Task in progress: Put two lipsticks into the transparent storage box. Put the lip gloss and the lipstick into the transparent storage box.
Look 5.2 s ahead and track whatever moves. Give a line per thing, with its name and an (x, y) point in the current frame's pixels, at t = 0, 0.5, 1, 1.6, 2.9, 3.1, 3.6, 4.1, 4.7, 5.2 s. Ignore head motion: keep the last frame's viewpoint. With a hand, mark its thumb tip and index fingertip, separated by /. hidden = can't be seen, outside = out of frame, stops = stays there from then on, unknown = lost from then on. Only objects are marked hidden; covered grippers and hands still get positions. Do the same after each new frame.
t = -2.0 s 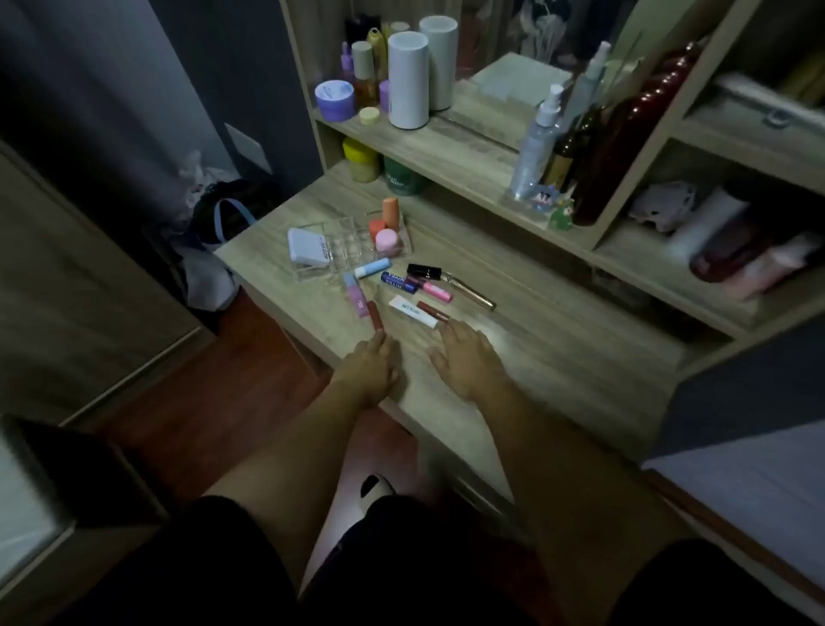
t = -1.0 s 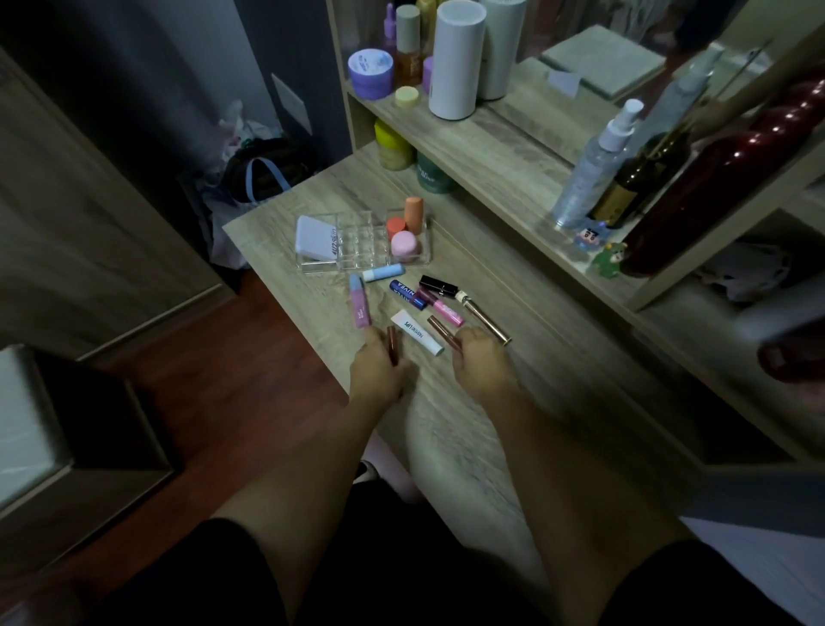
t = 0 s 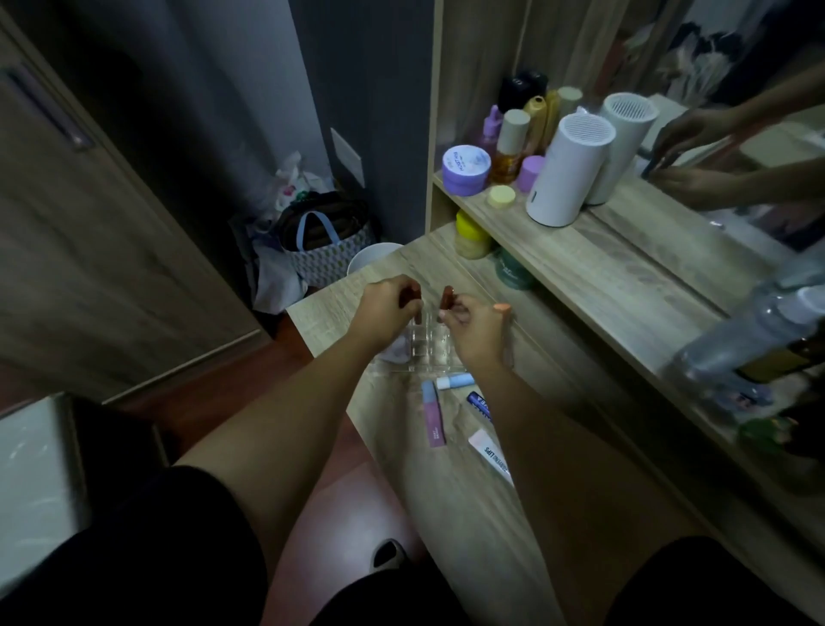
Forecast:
purple lip gloss with blue cap: (433, 413) (433, 413) (433, 413) (433, 413) (439, 414) (431, 386) (406, 332) (413, 325) (419, 327) (419, 330)
slim gold lipstick with jewel top: (573, 444) (573, 444) (573, 444) (573, 444) (529, 416) (505, 368) (482, 314) (463, 308) stops
left hand: (415, 300)/(413, 292) (418, 315)/(419, 304) (415, 319)/(412, 290) (431, 381)/(418, 361) (446, 417)/(435, 400) (429, 369)/(428, 369) (416, 335)/(402, 331) (426, 330)/(411, 334) (436, 334)/(405, 325) (440, 389)/(417, 389)
right hand: (441, 314)/(444, 305) (440, 325)/(440, 317) (443, 325)/(446, 305) (492, 390)/(492, 369) (533, 405)/(528, 403) (514, 364)/(511, 354) (484, 332)/(492, 312) (461, 321)/(465, 303) (462, 327)/(469, 306) (507, 382)/(507, 364)

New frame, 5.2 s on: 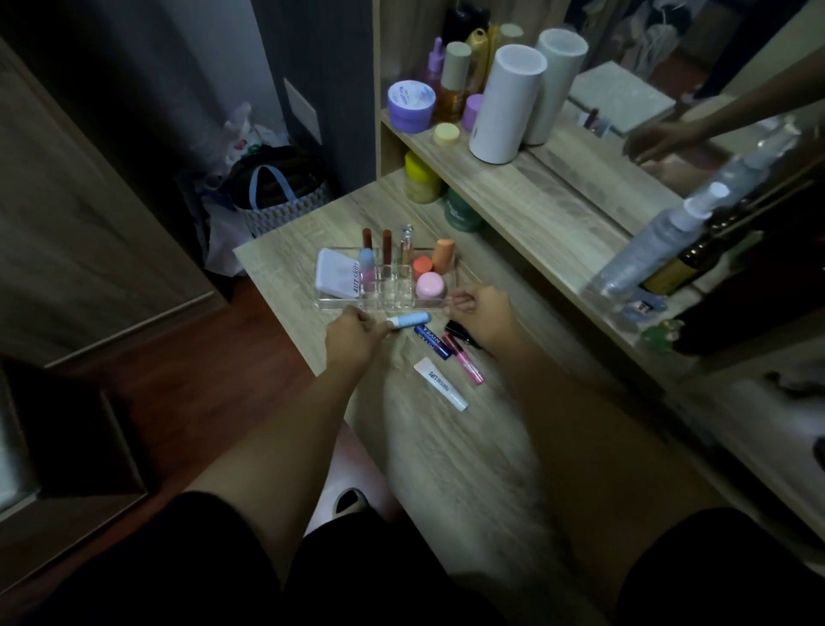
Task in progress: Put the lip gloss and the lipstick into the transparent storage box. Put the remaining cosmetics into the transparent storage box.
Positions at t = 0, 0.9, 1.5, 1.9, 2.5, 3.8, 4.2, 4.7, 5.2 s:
white cosmetic tube: (441, 383) (426, 403) (396, 331) (396, 257) (389, 263) stops
pink lip gloss tube: (463, 359) (467, 360) (448, 314) (427, 268) (409, 262) stops
light blue lip balm: (409, 320) (409, 320) (409, 320) (409, 320) (409, 320) (409, 320) (417, 319) (398, 333) (359, 274)
dark blue Nivea lip balm: (433, 341) (433, 341) (433, 341) (433, 341) (433, 341) (433, 341) (431, 343) (426, 343) (399, 275)
left hand: (389, 321)/(368, 323) (425, 386)/(407, 370) (394, 307)/(390, 308) (394, 241)/(391, 238) (392, 248)/(390, 242) (380, 274)/(376, 266) (395, 330)/(408, 314) (391, 341)/(390, 323) (368, 281)/(364, 275)
right hand: (452, 313)/(453, 298) (466, 380)/(470, 360) (449, 302)/(453, 290) (428, 272)/(437, 253) (407, 274)/(413, 256) (430, 301)/(432, 290) (428, 346)/(433, 330) (425, 345)/(427, 331) (394, 288)/(406, 272)

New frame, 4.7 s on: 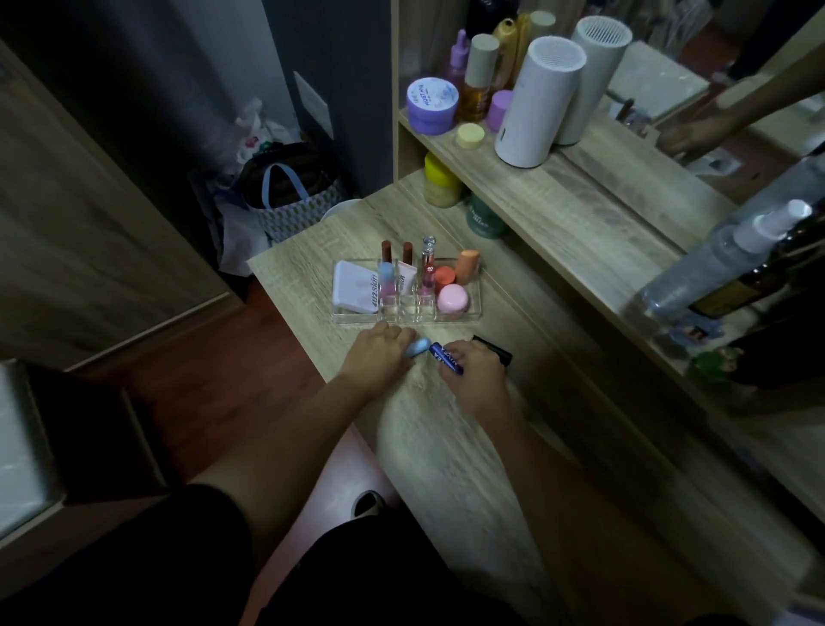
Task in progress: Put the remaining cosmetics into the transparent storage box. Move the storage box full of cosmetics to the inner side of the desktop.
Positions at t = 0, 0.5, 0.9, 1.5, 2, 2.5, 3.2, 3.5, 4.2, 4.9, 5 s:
light blue lip balm: (416, 347) (376, 288) (387, 303) stops
dark blue Nivea lip balm: (446, 359) (418, 288) (410, 301) stops
black lipstick: (492, 350) (492, 350) (492, 350) (472, 342) (445, 317) (427, 300) stops
left hand: (409, 357)/(408, 336) (385, 296)/(380, 289) (386, 308)/(386, 300) (396, 348)/(398, 349) (414, 382)/(413, 347) (411, 388)/(409, 349) (412, 385)/(411, 346) (413, 382)/(410, 346) (339, 314)/(323, 302) (374, 320)/(345, 272) (375, 321)/(346, 272)
right hand: (445, 361)/(447, 345) (413, 302)/(424, 284) (411, 315)/(416, 297) (464, 342)/(470, 323) (447, 319)/(452, 295) (434, 309)/(436, 286) (434, 311)/(434, 293) (433, 311)/(434, 292) (438, 310)/(447, 290) (437, 324)/(470, 277) (439, 328)/(475, 282)

